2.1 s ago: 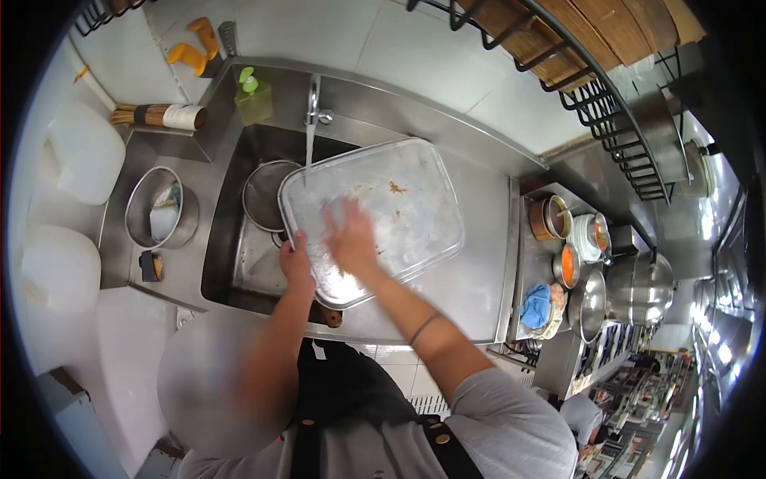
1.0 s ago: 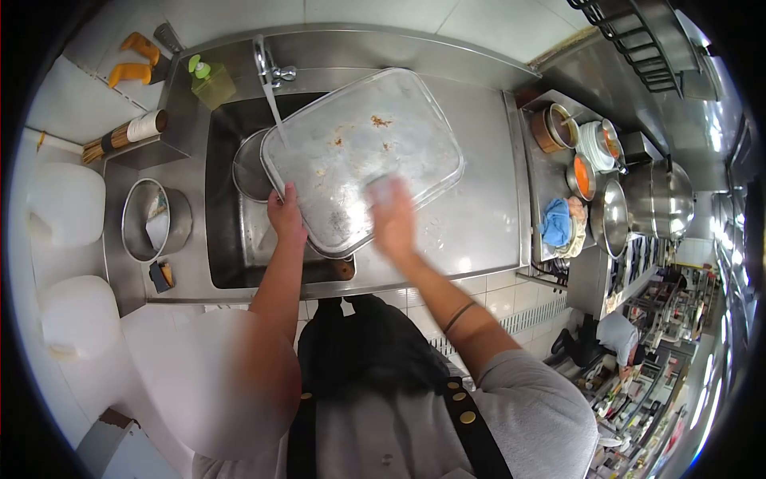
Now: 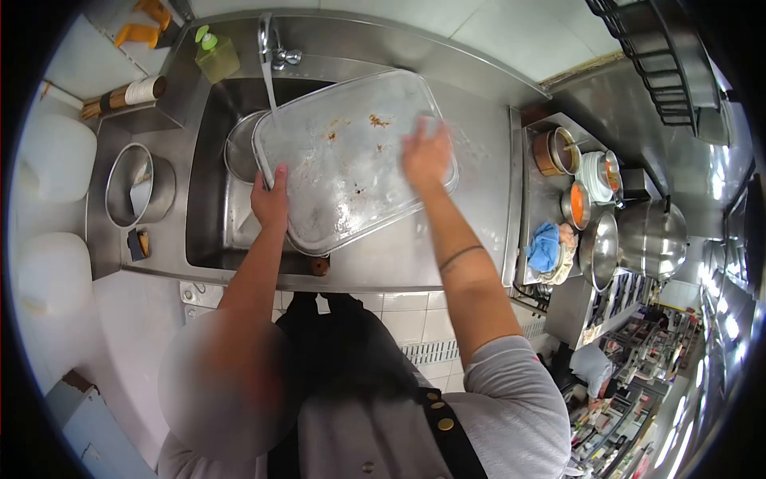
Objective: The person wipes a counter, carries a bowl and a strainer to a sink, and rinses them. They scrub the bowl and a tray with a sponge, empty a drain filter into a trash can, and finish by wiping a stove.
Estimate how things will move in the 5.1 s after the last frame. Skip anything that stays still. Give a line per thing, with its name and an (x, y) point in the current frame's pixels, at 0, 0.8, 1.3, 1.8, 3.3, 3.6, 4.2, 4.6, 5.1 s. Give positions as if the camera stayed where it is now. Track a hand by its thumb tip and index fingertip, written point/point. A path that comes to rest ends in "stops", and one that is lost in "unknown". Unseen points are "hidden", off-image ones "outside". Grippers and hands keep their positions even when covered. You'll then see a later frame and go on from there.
large metal tray: (354, 159) (397, 168) (410, 190) (364, 157) (376, 154) (371, 153) (375, 150) (376, 148) (370, 146)
grey scouring sponge: (424, 129) (480, 188) (531, 222) (323, 130) (365, 89) (363, 136) (320, 180) (444, 185) (451, 140)
left hand: (282, 167)/(264, 172) (355, 209)/(322, 161) (340, 266)/(349, 260) (289, 220)/(281, 185) (293, 182)/(290, 177) (283, 172)/(281, 168) (277, 156)/(281, 165) (287, 155)/(282, 153) (285, 151)/(270, 136)
right hand: (408, 139)/(420, 120) (477, 192)/(490, 179) (533, 224)/(544, 216) (332, 122)/(336, 100) (339, 118)/(341, 92) (348, 169)/(355, 135) (316, 210)/(308, 176) (432, 200)/(440, 178) (439, 162)/(443, 139)

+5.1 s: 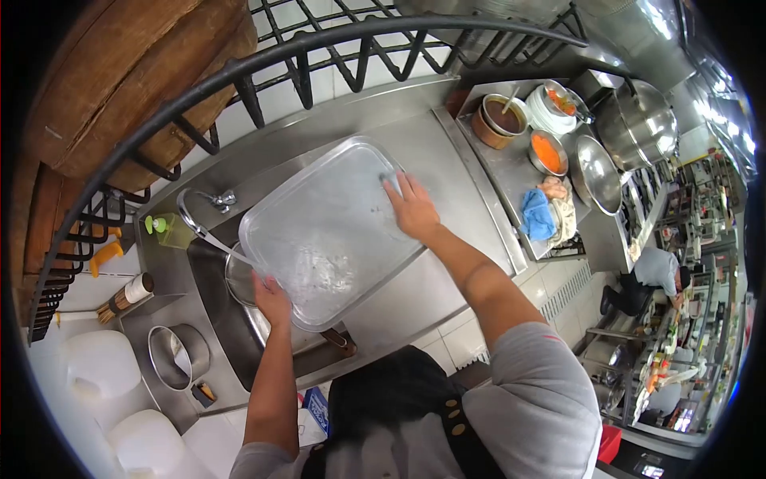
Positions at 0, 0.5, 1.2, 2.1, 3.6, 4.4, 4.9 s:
large metal tray: (332, 230) (345, 229) (339, 225) (342, 223) (333, 233) (277, 338) (273, 314)
grey scouring sponge: (393, 183) (266, 224) (393, 239) (274, 262) (408, 199) (215, 276) (169, 360)
left hand: (269, 276)/(251, 270) (264, 270)/(257, 264) (266, 269)/(253, 264) (261, 268)/(255, 264) (266, 275)/(256, 270) (235, 397)/(227, 387) (236, 366)/(233, 357)
right hand: (394, 209)/(385, 187) (276, 251)/(264, 227) (404, 266)/(396, 248) (294, 294)/(274, 271) (423, 227)/(409, 205) (210, 332)/(193, 298) (311, 235)/(308, 196)

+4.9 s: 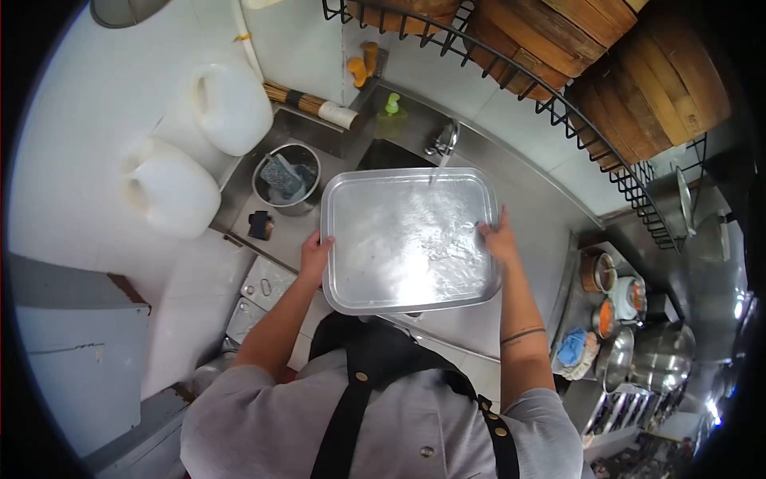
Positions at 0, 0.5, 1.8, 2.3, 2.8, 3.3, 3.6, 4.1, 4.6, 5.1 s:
large metal tray: (410, 239) (503, 271) (344, 200) (420, 229) (504, 411) (512, 445) (535, 460) (587, 419) (599, 374) (599, 374)
large steel mixing bowl: (616, 359) (616, 359) (616, 359) (616, 359) (616, 359) (616, 359) (616, 359) (631, 372) (622, 364) (628, 389)
left hand: (331, 239)/(333, 232) (428, 224)/(428, 224) (267, 209)/(276, 181) (367, 273)/(378, 228) (528, 445)/(543, 430) (574, 424)/(584, 427) (596, 394)/(607, 391) (620, 395)/(625, 388) (602, 383)/(605, 380) (605, 410)/(617, 403)
right hand: (485, 226)/(503, 206) (571, 302)/(576, 296) (435, 201)/(429, 203) (505, 279)/(491, 270) (520, 445)/(513, 427) outside outside (566, 453)/(572, 449) (589, 427)/(589, 424) (583, 450)/(583, 449)

